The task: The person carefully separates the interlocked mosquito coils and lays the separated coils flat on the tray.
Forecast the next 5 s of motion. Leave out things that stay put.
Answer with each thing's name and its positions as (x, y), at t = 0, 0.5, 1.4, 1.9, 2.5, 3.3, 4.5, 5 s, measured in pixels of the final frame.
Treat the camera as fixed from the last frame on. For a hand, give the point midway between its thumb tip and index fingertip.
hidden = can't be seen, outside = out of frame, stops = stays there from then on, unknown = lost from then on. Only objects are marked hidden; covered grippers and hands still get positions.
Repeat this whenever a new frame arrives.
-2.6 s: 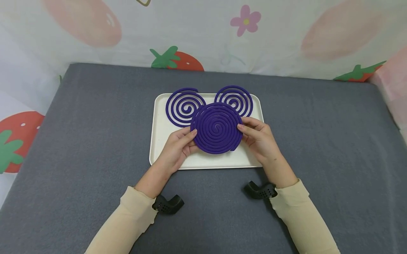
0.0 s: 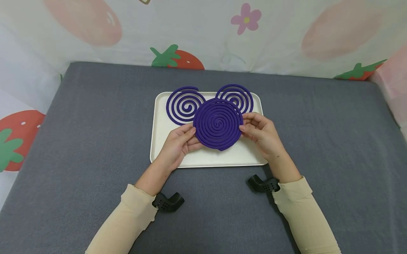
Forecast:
right hand: (237, 123) (236, 125) (233, 131) (234, 128) (233, 127) stops

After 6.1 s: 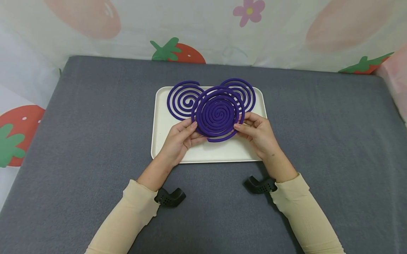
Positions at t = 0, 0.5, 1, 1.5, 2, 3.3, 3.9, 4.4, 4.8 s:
left hand: (199, 121) (198, 121) (199, 121) (202, 125) (202, 127) (203, 125) (200, 124) (200, 124) (203, 128)

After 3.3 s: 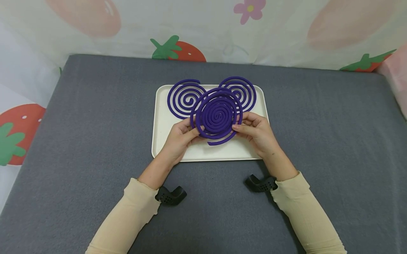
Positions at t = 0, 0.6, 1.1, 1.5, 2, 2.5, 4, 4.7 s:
interlocked pair of purple mosquito coils: (217, 116) (214, 116) (214, 116) (216, 118) (216, 118) (214, 119) stops

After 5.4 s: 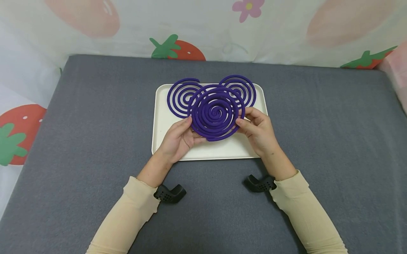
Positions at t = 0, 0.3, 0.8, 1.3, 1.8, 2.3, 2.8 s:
interlocked pair of purple mosquito coils: (216, 113) (216, 114) (218, 117) (218, 118) stops
left hand: (196, 117) (197, 119) (201, 119) (203, 122) (205, 127) (204, 127) (201, 124)

